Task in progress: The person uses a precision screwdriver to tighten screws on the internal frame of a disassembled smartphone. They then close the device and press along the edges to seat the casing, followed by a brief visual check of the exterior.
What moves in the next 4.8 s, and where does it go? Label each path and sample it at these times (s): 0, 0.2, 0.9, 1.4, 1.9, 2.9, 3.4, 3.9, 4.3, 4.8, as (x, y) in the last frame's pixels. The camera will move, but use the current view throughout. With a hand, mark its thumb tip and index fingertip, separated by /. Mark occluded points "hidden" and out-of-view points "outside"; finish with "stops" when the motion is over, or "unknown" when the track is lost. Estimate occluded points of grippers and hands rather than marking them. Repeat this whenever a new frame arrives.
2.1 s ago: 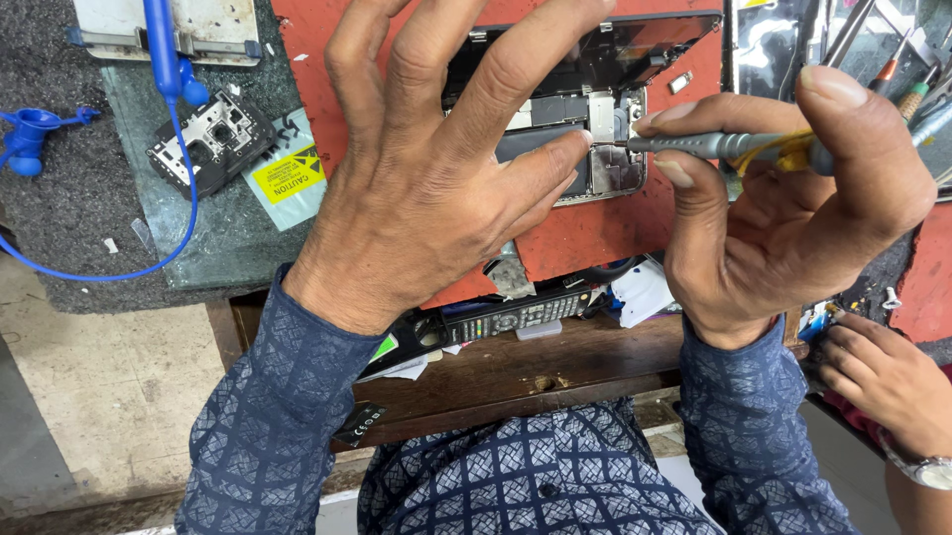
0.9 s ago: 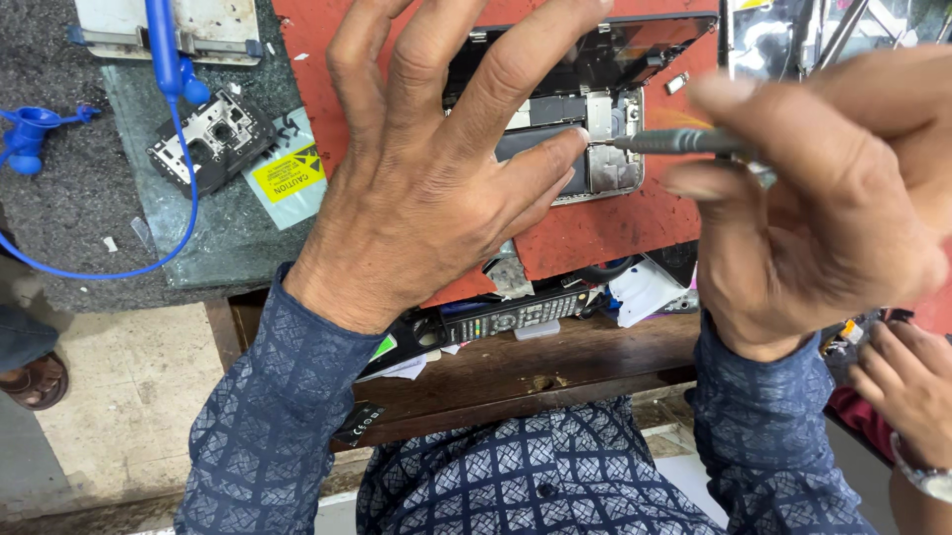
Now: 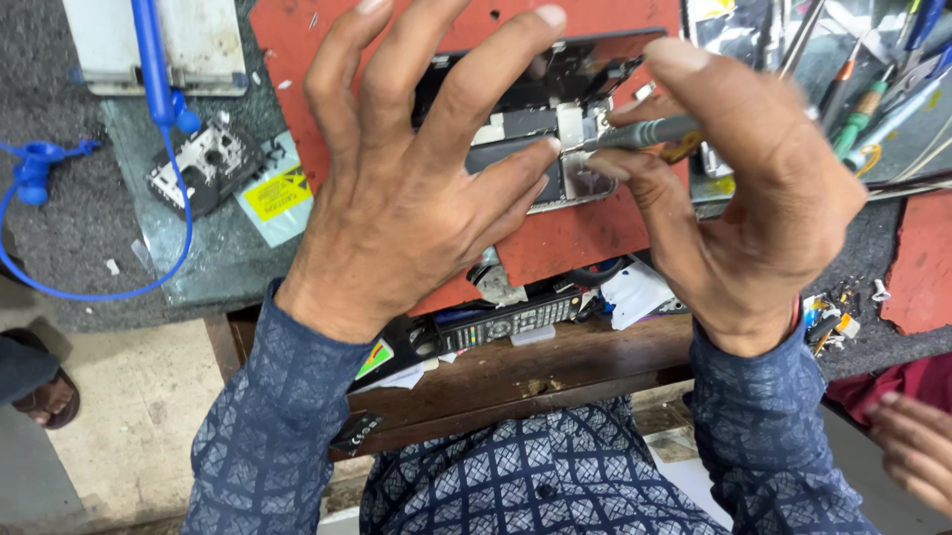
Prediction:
silver precision screwdriver with yellow band: (649, 134) (864, 89) (747, 84) (792, 79) (752, 142) (679, 141) (680, 144) (680, 145) (681, 147) (747, 116)
black smartphone: (518, 149) (513, 149) (507, 187) (501, 162) (509, 152) stops
left hand: (508, 180)/(536, 114) (518, 187)/(532, 175) (512, 216)/(515, 190) (519, 190)/(513, 164) (511, 184)/(509, 157) (516, 180)/(517, 166) (520, 177)/(518, 164) (522, 175)/(526, 149) (522, 177)/(518, 162) (504, 167)/(516, 127)
right hand: (631, 145)/(698, 77) (746, 103)/(891, 50) (710, 84)/(824, 59) (752, 74)/(880, 59) (709, 139)/(836, 118) (653, 140)/(760, 106) (651, 141)/(759, 112) (647, 142)/(757, 114) (648, 143)/(758, 116) (698, 118)/(867, 91)

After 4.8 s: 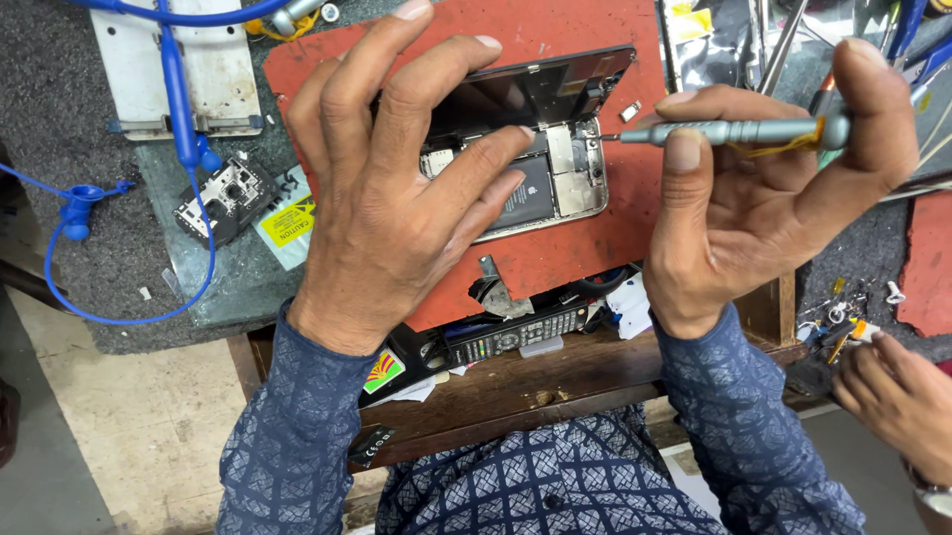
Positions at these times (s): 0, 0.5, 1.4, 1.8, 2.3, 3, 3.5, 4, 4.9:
silver precision screwdriver with yellow band: (726, 132) (707, 123) (693, 124) (662, 103) (627, 98) (632, 93) (627, 93) (632, 93) (692, 49)
right hand: (682, 135)/(833, 107) (677, 124)/(809, 92) (665, 127)/(788, 97) (665, 104)/(750, 38) (643, 97)/(672, 24) (659, 102)/(672, 49) (647, 106)/(662, 70) (650, 102)/(667, 82) (707, 83)/(709, 88)

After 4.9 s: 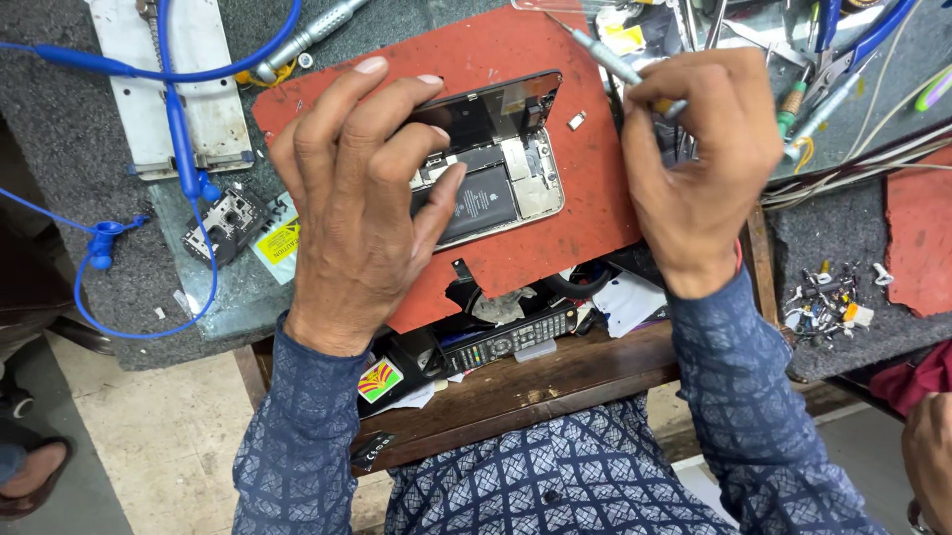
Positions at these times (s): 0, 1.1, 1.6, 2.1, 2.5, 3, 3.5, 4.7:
silver precision screwdriver with yellow band: (622, 70) (592, 64) stops
black smartphone: (473, 178) (455, 174) (456, 175) (457, 186) (456, 182) (459, 189) (463, 197) (476, 240)
left hand: (461, 169)/(437, 136) (351, 141)/(361, 95) (351, 162)/(345, 82) (387, 185)/(380, 142) (423, 247)/(415, 181) (416, 261)/(419, 197) (426, 272)/(425, 192) (426, 270)/(425, 238)
right hand: (649, 96)/(649, 101) (547, 93)/(560, 88) (582, 104)/(571, 49) (565, 112)/(563, 111) (559, 175)/(559, 160) (549, 214)/(558, 189) (534, 222)/(549, 173) (558, 214)/(564, 194)

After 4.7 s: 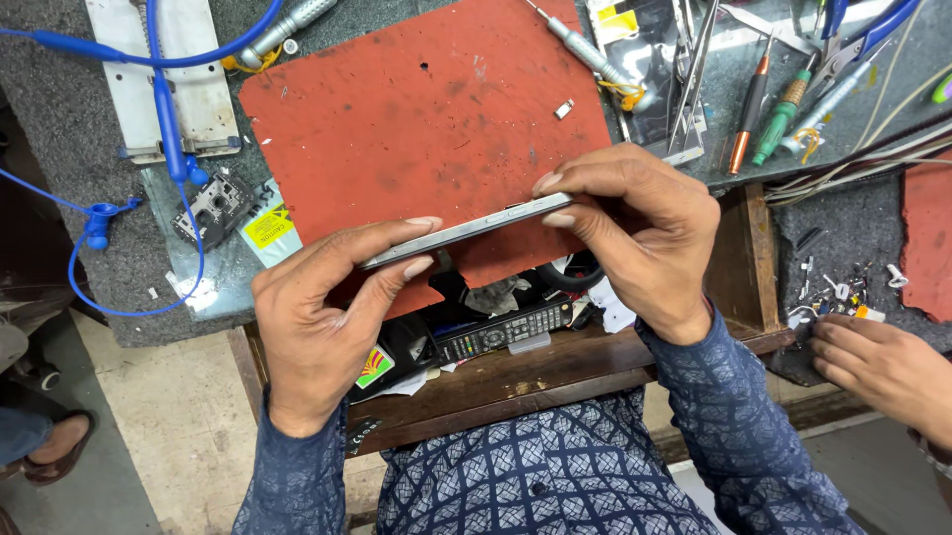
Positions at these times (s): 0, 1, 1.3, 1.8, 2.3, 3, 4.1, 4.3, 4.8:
black smartphone: (467, 230) (485, 226) (491, 228) (515, 234) (517, 202) (479, 243) (427, 255) (439, 272) (433, 245)
left hand: (417, 259)/(415, 226) (425, 257)/(426, 221) (447, 259)/(432, 225) (474, 265)/(477, 212) (460, 234)/(456, 196) (468, 263)/(459, 214) (416, 266)/(392, 216) (421, 285)/(404, 240) (423, 276)/(393, 205)
right hand: (552, 206)/(557, 185) (567, 187)/(575, 180) (565, 190)/(572, 185) (568, 205)/(567, 189) (537, 199)/(559, 140) (515, 238)/(515, 194) (481, 248)/(475, 204) (496, 255)/(492, 217) (478, 254)/(501, 186)

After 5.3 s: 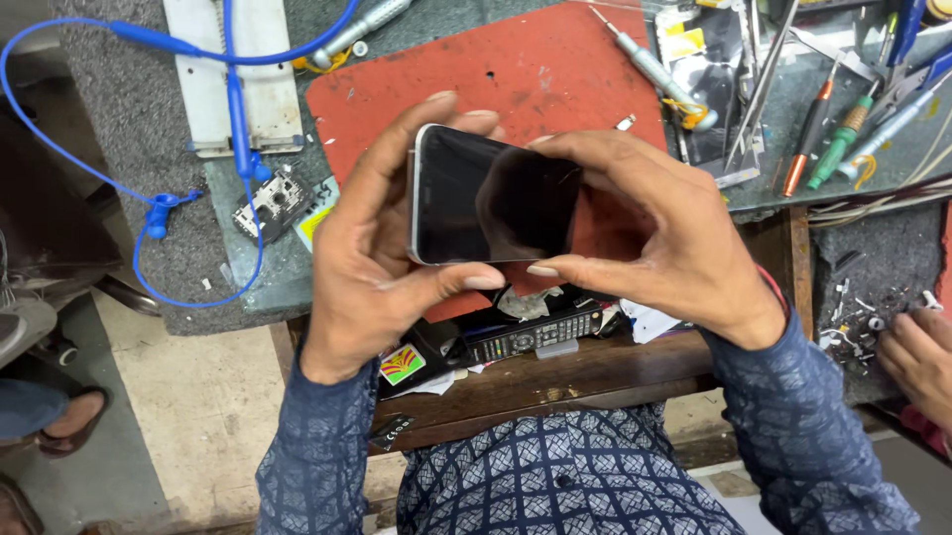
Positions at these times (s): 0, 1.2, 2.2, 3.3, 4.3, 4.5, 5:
black smartphone: (495, 198) (545, 232) (567, 225) (592, 201) (597, 230) (594, 237) (579, 212)
left hand: (505, 284)/(436, 110) (546, 241)/(538, 207) (615, 261)/(545, 135) (563, 233)/(638, 117) (559, 241)/(654, 169) (566, 241)/(656, 176) (539, 232)/(603, 148)
right hand: (547, 272)/(547, 149) (593, 249)/(629, 189) (637, 240)/(670, 200) (698, 203)/(694, 163) (692, 225)/(681, 217) (690, 232)/(674, 216) (668, 184)/(658, 157)

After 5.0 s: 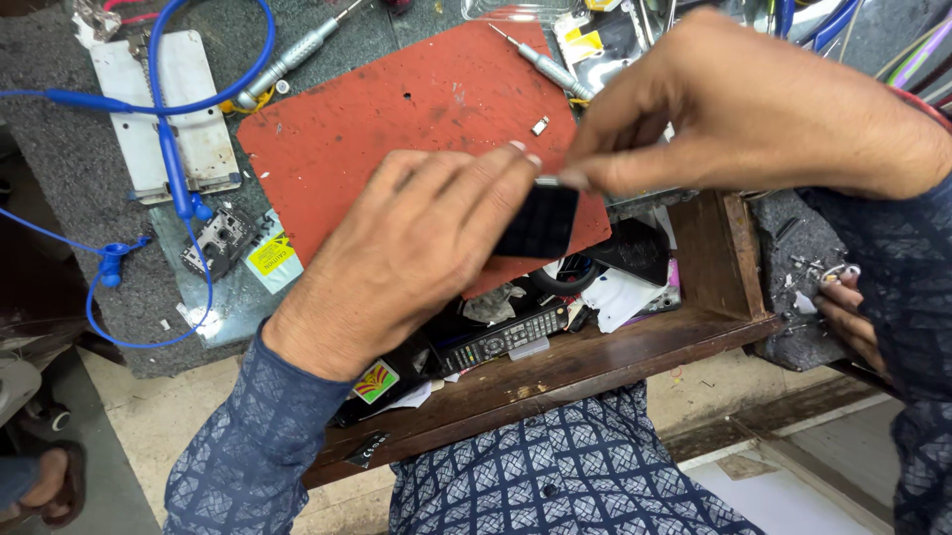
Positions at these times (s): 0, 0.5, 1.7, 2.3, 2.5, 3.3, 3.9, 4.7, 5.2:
black smartphone: (509, 215) (410, 114) (414, 155) (413, 152) (410, 151) (400, 155) (401, 162) (394, 165) (394, 167)
left hand: (477, 239)/(517, 154) (442, 119)/(414, 72) (334, 153)/(357, 111) (349, 166)/(347, 109) (353, 172)/(339, 107) (357, 198)/(313, 122) (371, 221)/(292, 144) (383, 229)/(291, 165) (390, 232)/(296, 174)
right hand: (584, 180)/(577, 156) (445, 278)/(470, 104) (440, 267)/(464, 111) (435, 265)/(458, 115) (435, 267)/(458, 114) (424, 272)/(454, 123) (427, 270)/(452, 129) (428, 260)/(451, 135) (429, 260)/(453, 140)

